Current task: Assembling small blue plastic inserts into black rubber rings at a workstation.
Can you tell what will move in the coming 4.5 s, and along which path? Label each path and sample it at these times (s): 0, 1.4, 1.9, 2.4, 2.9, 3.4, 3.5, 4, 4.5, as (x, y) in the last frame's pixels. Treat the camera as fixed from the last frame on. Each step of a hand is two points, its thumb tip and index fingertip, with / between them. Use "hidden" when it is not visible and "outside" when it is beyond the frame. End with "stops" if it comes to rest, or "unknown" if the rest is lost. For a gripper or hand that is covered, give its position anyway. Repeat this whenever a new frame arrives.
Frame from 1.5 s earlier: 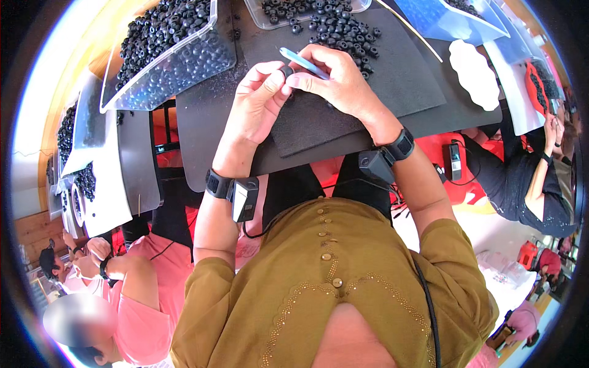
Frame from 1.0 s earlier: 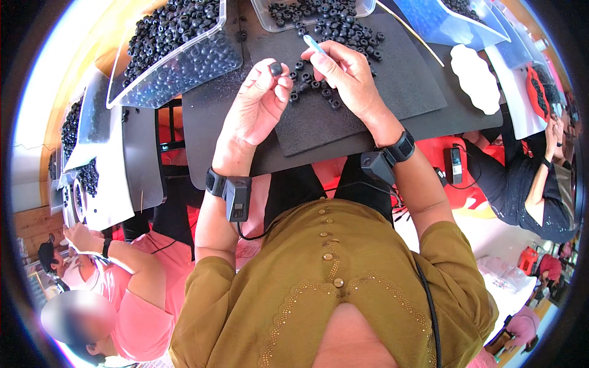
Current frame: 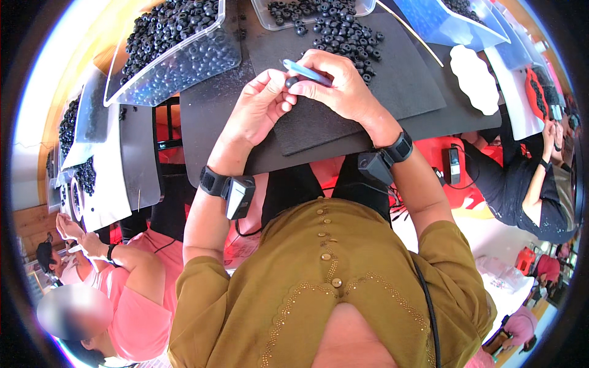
blue craft knife: (306, 73) (326, 52) (324, 53) (312, 66) (307, 72) (298, 77) (298, 77) (298, 76) (312, 51)
black rubber ring: (293, 95) (293, 95) (291, 93) (276, 72) (268, 71) stops
left hand: (276, 76)/(285, 79) (246, 56)/(244, 44) (292, 99)/(290, 89) (260, 74)/(270, 60) (257, 79)/(264, 59) (259, 76)/(263, 64) (260, 76)/(263, 64) (259, 75)/(264, 66) (262, 82)/(266, 75)
right hand: (294, 89)/(291, 75) (310, 58)/(313, 57) (309, 60)/(313, 59) (303, 73)/(304, 66) (301, 78)/(303, 72) (296, 85)/(300, 74) (295, 85)/(300, 73) (296, 83)/(301, 73) (310, 52)/(313, 53)

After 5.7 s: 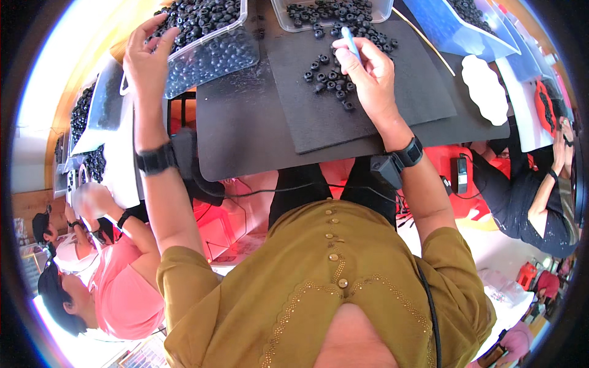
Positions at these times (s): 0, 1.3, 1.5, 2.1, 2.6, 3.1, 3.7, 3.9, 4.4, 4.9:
blue craft knife: (352, 47) (319, 70) (315, 75) (313, 76) (313, 75) (313, 76) (313, 66) (336, 45) (322, 62) (342, 50)
black rubber ring: (308, 76) (280, 66) (281, 67) (284, 70) (284, 70) (283, 70) (288, 76) (289, 74) (311, 80) (154, 15)
left hand: (177, 33)/(167, 18) (269, 68)/(276, 57) (270, 68)/(276, 60) (274, 70)/(278, 67) (273, 69)/(280, 65) (272, 70)/(279, 63) (279, 80)/(284, 77) (281, 73)/(286, 72) (300, 77)/(304, 73) (160, 18)/(156, 14)
right hand: (334, 54)/(332, 51) (315, 73)/(315, 70) (311, 80)/(312, 72) (310, 83)/(313, 72) (311, 82)/(311, 75) (310, 82)/(311, 75) (318, 68)/(320, 63) (332, 49)/(331, 50) (311, 75)/(311, 70) (330, 55)/(329, 53)

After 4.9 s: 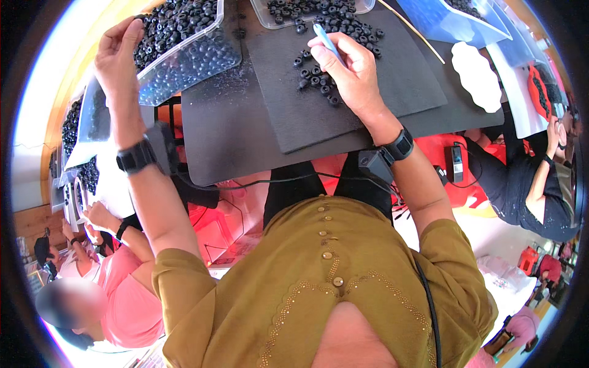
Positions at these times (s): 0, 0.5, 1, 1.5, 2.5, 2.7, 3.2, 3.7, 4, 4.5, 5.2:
blue craft knife: (329, 44) (334, 40) (314, 63) (304, 74) (302, 72) (302, 72) (326, 38) (309, 57) (319, 53) (335, 40) (316, 55)
black rubber ring: (303, 84) (304, 83) (270, 64) (269, 65) (272, 68) (272, 68) (270, 73) (296, 74) (274, 62) hidden hidden
black rubber ring: (306, 74) (306, 74) (306, 74) (306, 74) (306, 74) (306, 74) (306, 74) (306, 74) (306, 74) (306, 74) (280, 66)
left hand: (147, 22)/(143, 18) (306, 90)/(300, 73) (263, 68)/(270, 59) (260, 71)/(265, 58) (261, 72)/(266, 59) (262, 72)/(266, 61) (265, 80)/(268, 75) (287, 78)/(289, 70) (260, 63)/(260, 54) (262, 48)/(262, 38) (271, 68)/(276, 59)
right hand: (317, 50)/(316, 48) (323, 45)/(322, 46) (304, 67)/(304, 61) (298, 82)/(301, 71) (299, 80)/(302, 69) (299, 79)/(302, 68) (320, 44)/(320, 43) (298, 72)/(299, 71) (303, 67)/(303, 59) (322, 46)/(321, 46) (309, 59)/(309, 58)

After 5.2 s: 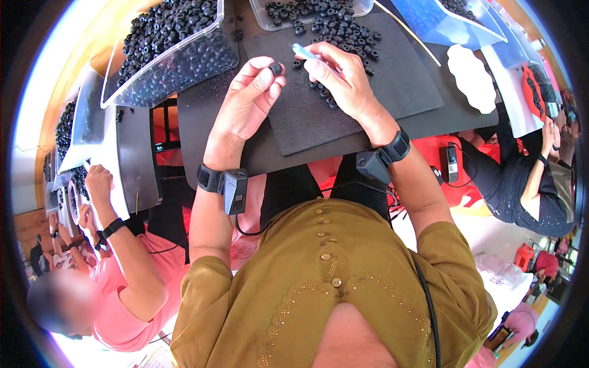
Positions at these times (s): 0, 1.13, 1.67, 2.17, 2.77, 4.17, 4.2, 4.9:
blue craft knife: (312, 57) (297, 72) (309, 53) (304, 66) (334, 40) (303, 73) (303, 73) (305, 67)
black rubber ring: (297, 64) (297, 64) (297, 64) (297, 64) (297, 64) (267, 63) stops
left hand: (266, 71)/(271, 62) (256, 71)/(261, 63) (265, 80)/(271, 73) (267, 75)/(270, 66) (285, 61)/(287, 46) (256, 67)/(264, 55) (256, 67)/(264, 55) (257, 67)/(268, 51)
right hand: (305, 62)/(304, 60) (296, 78)/(298, 73) (305, 56)/(301, 60) (291, 77)/(295, 70) (322, 44)/(321, 46) (296, 77)/(299, 68) (296, 78)/(298, 68) (296, 76)/(293, 52)

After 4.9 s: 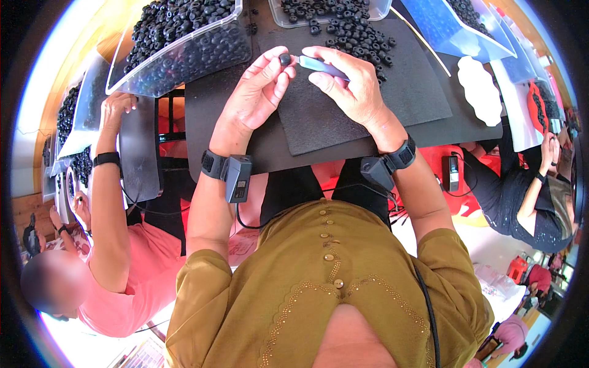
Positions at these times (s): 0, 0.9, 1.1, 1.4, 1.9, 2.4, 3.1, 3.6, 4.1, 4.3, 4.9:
blue craft knife: (321, 67) (322, 63) (323, 66) (319, 70) (314, 72) (312, 70) (325, 64) (339, 52) (343, 49) (340, 52) (321, 69)
black rubber ring: (284, 60) (271, 46) (288, 58) (284, 59) (285, 62) (284, 62) (313, 80) outside hidden hidden hidden
black rubber ring: (322, 57) (322, 57) (322, 57) (322, 57) (322, 57) (322, 57) (322, 57) (322, 57) (304, 66) (307, 68) (284, 62)
left hand: (271, 63)/(283, 48) (264, 52)/(270, 37) (275, 62)/(283, 48) (273, 64)/(280, 49) (275, 66)/(280, 55) (274, 66)/(280, 58) (303, 77)/(308, 69) (161, 1)/outside (309, 70)/(311, 58) (311, 75)/(312, 66) (272, 66)/(282, 52)
right hand: (312, 76)/(309, 52) (313, 73)/(311, 52) (316, 71)/(318, 61) (313, 76)/(317, 68) (312, 76)/(316, 71) (313, 75)/(316, 71) (314, 70)/(316, 64) (327, 56)/(329, 49) (330, 51)/(334, 47) (327, 55)/(332, 51) (312, 75)/(316, 67)

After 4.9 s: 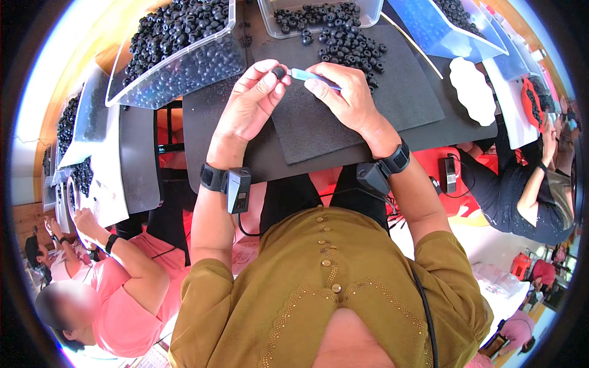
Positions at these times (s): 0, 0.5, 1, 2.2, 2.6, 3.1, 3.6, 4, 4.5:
blue craft knife: (314, 78) (310, 83) (310, 83) (317, 75) (342, 59) (350, 52) (332, 66) (314, 77) (309, 81)
black rubber ring: (278, 73) (279, 74) (279, 76) (300, 84) (208, 13) hidden hidden hidden hidden
black rubber ring: (321, 84) (321, 84) (321, 84) (321, 84) (321, 84) (322, 80) (288, 74) (276, 68) (278, 73)
left hand: (267, 77)/(276, 63) (267, 78)/(271, 67) (270, 79)/(273, 70) (290, 89)/(292, 81) (197, 24)/(193, 14) (321, 85)/(321, 68) (278, 76)/(287, 66) (262, 75)/(266, 61) (266, 79)/(269, 66)
right hand: (306, 85)/(309, 76) (303, 92)/(308, 82) (304, 90)/(308, 83) (302, 89)/(306, 79) (323, 66)/(325, 60) (336, 55)/(336, 55) (319, 69)/(322, 61) (308, 82)/(312, 75) (304, 88)/(309, 80)

